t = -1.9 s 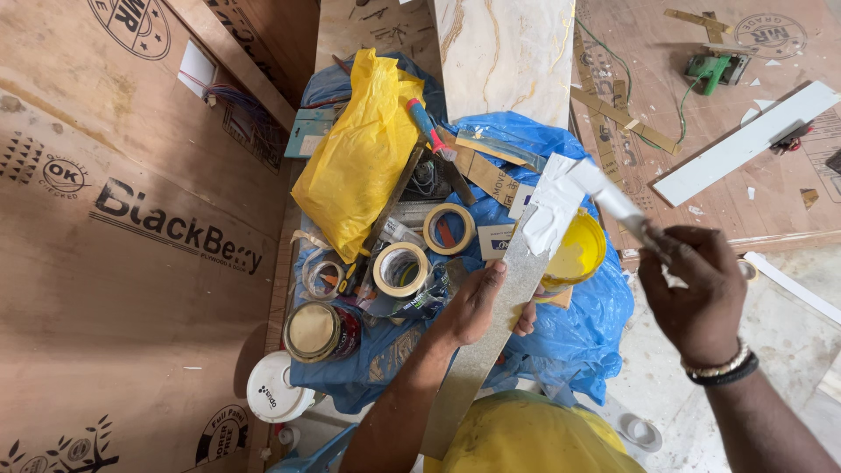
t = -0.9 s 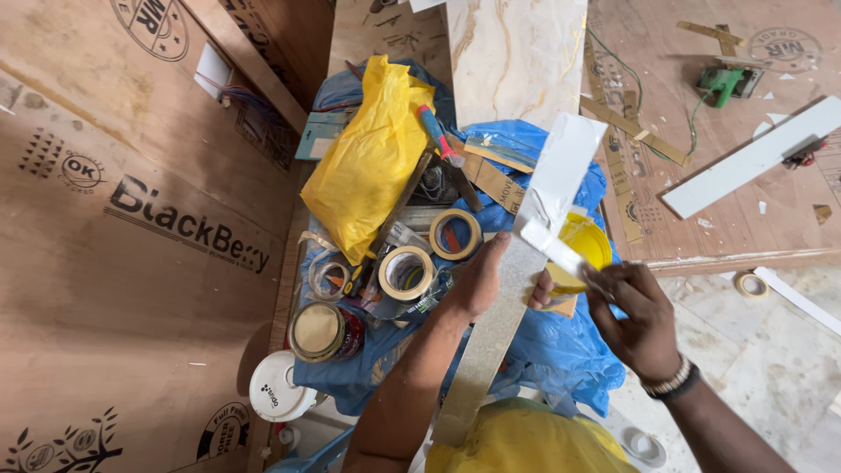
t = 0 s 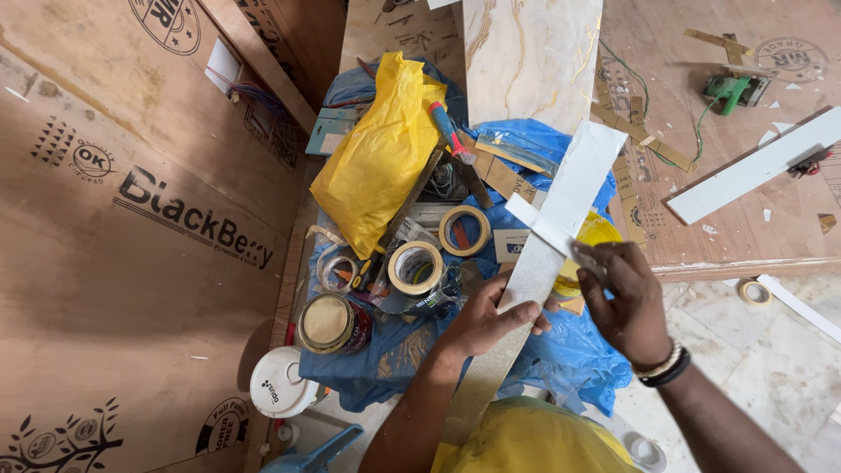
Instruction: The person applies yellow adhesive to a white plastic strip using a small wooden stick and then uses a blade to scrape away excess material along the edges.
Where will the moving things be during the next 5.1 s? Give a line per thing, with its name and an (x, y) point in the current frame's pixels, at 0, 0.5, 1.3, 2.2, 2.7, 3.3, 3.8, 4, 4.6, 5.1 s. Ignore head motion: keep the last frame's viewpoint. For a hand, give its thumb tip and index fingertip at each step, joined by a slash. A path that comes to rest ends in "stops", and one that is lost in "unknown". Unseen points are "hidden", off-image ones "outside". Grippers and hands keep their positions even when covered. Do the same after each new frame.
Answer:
long white laminate strip: (532, 280) (521, 289) (518, 292) (513, 284) (508, 267) (494, 251) (488, 253) (487, 261) (504, 261) (494, 262)
small flat glue spreader stick: (556, 236) (593, 240) (546, 327) (511, 285) (567, 262) (584, 270) (659, 214) (656, 217) (629, 255) (618, 265)
left hand: (533, 309)/(546, 283) (518, 352)/(528, 316) (515, 362)/(523, 330) (507, 371)/(510, 342) (503, 366)/(506, 336) (495, 345)/(499, 321) (494, 344)/(494, 327) (498, 346)/(499, 333) (506, 349)/(511, 330) (497, 346)/(503, 323)
right hand: (583, 275)/(582, 253) (619, 294)/(622, 271) (566, 363)/(562, 335) (538, 325)/(535, 298) (593, 308)/(590, 283) (608, 306)/(603, 293) (610, 257)/(593, 254) (607, 263)/(581, 261) (682, 271)/(674, 249) (661, 307)/(654, 282)

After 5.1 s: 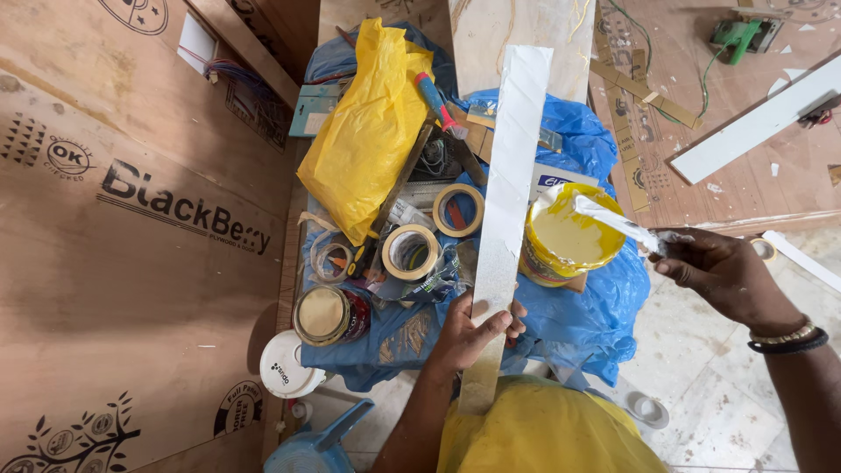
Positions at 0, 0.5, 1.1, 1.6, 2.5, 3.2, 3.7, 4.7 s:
long white laminate strip: (502, 230) (516, 221) (523, 214) (520, 202) (553, 189) (500, 218) (496, 220) (491, 226)
small flat glue spreader stick: (627, 226) (620, 225) (571, 253) (566, 274) (594, 277) (589, 323) (500, 254) (518, 194)
left hand: (507, 314)/(512, 290) (523, 313)/(528, 291) (535, 318)/(536, 285) (530, 325)/(531, 291) (545, 335)/(551, 293) (513, 329)/(512, 302) (512, 321)/(508, 286) (503, 355)/(501, 310)
right hand: (671, 267)/(663, 242) (652, 264)/(629, 264) (616, 289)/(599, 257) (614, 310)/(602, 283) (638, 298)/(645, 301) (625, 335)/(619, 358) (536, 289)/(530, 267) (564, 229)/(556, 212)

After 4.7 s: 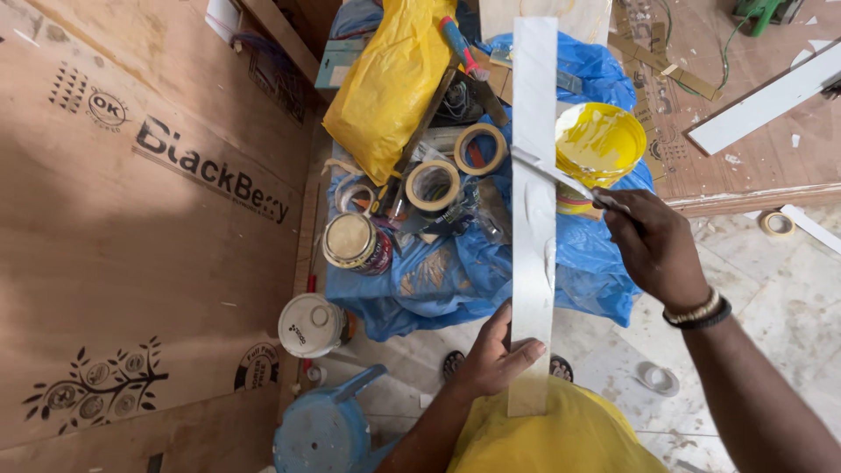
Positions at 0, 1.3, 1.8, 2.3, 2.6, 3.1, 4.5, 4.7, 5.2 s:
long white laminate strip: (534, 213) (550, 224) (546, 217) (552, 215) (556, 217) (555, 222) (536, 219) (539, 193) (530, 206)
small flat glue spreader stick: (565, 180) (555, 214) (567, 262) (592, 216) (544, 217) (556, 215) (536, 258) (565, 286) (577, 202)
left hand: (541, 344)/(539, 299) (562, 342)/(559, 295) (553, 343)/(553, 297) (557, 340)/(557, 300) (557, 342)/(557, 296) (558, 341)/(558, 296) (554, 348)/(546, 294) (555, 347)/(544, 290) (553, 339)/(549, 293)
right hand: (613, 218)/(605, 200) (601, 245)/(588, 224) (599, 297)/(592, 276) (637, 264)/(629, 239) (601, 253)/(585, 226) (608, 244)/(596, 226) (588, 288)/(574, 266) (589, 314)/(580, 291) (629, 241)/(618, 221)

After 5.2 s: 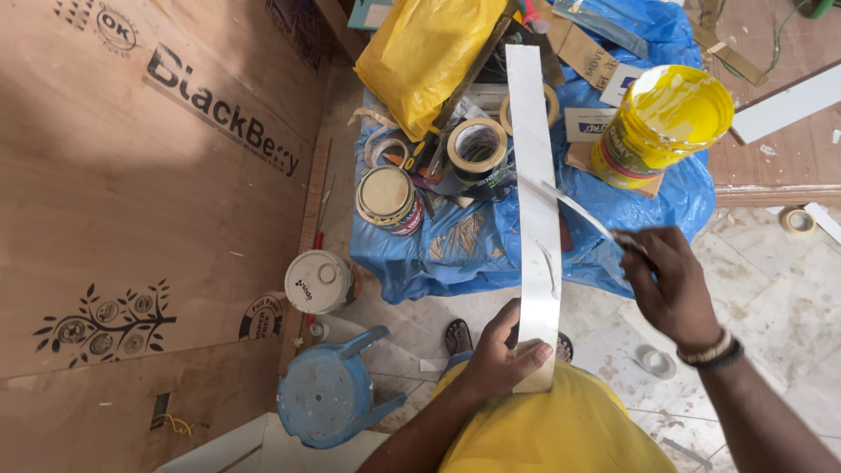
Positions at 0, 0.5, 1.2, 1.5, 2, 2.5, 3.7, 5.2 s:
long white laminate strip: (537, 213) (564, 205) (574, 175) (573, 178) (559, 192) (545, 204) (546, 179) (533, 177)
small flat glue spreader stick: (585, 214) (549, 265) (584, 219) (557, 267) (551, 240) (589, 239) (604, 286) (573, 246)
left hand: (547, 349)/(546, 303) (569, 345)/(570, 295) (567, 330)/(566, 272) (568, 331)/(569, 279) (558, 337)/(562, 284) (553, 331)/(553, 279) (581, 334)/(566, 256) (514, 200)/(547, 190)
right hand: (632, 259)/(623, 238) (600, 303)/(591, 278) (626, 264)/(618, 246) (605, 304)/(591, 275) (590, 284)/(589, 259) (631, 295)/(630, 278) (598, 339)/(612, 312) (607, 280)/(601, 265)

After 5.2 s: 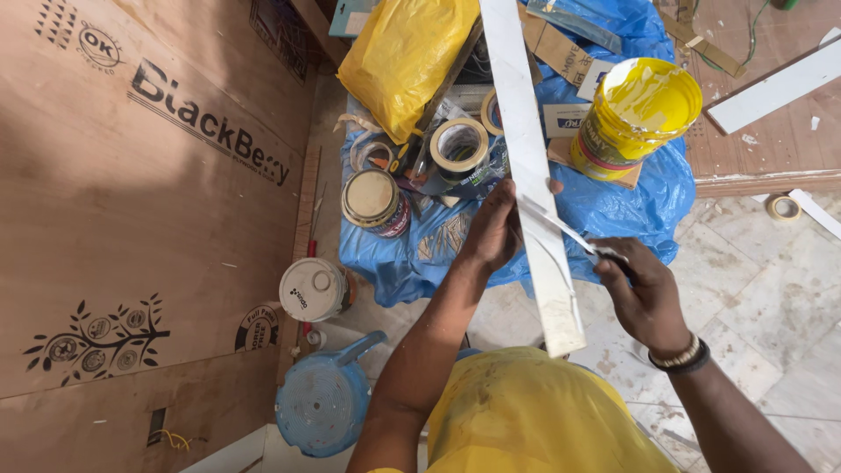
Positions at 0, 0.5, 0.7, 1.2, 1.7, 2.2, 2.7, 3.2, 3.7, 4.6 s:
long white laminate strip: (527, 160) (518, 154) (511, 155) (492, 156) (512, 158) (494, 158) (500, 156) (470, 143) (507, 174) (515, 156)
small flat glue spreader stick: (566, 230) (551, 276) (558, 280) (625, 350) (567, 286) (572, 351) (556, 302) (561, 351) (549, 271) (556, 270)
left hand: (507, 183)/(541, 173) (505, 178)/(531, 167) (496, 175)/(525, 166) (476, 172)/(503, 162) (499, 174)/(524, 168) (480, 174)/(502, 160) (490, 179)/(512, 163) (461, 171)/(483, 157) (485, 186)/(516, 177) (493, 163)/(527, 160)
right hand: (600, 264)/(595, 250) (590, 298)/(580, 281) (589, 309)/(583, 292) (648, 356)/(638, 344) (606, 307)/(590, 296) (610, 365)/(592, 354) (589, 333)/(583, 316) (599, 370)/(586, 351) (581, 310)/(578, 290) (595, 294)/(585, 276)

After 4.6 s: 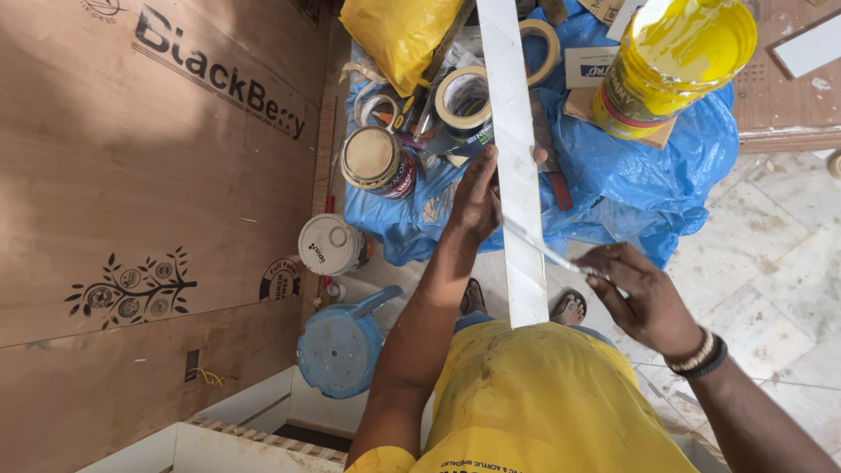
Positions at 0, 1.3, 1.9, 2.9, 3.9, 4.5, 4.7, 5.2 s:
long white laminate strip: (514, 138) (496, 125) (570, 136) (535, 132) (544, 145) (537, 145) (547, 157) (532, 155)
small flat glue spreader stick: (552, 256) (561, 222) (755, 207) (698, 220) (623, 277) (617, 256) (599, 227) (575, 269)
left hand: (491, 146)/(526, 143) (468, 135)/(512, 121) (548, 179)/(585, 173) (521, 180)/(552, 161) (519, 179)/(557, 158) (508, 174)/(548, 164) (523, 189)/(556, 176) (505, 179)/(542, 171)
right hand: (590, 281)/(581, 264) (578, 264)/(571, 248) (792, 226)/(780, 213) (748, 256)/(740, 247) (676, 304)/(663, 293) (665, 297)/(647, 279) (644, 268)/(631, 236) (622, 296)/(607, 270)

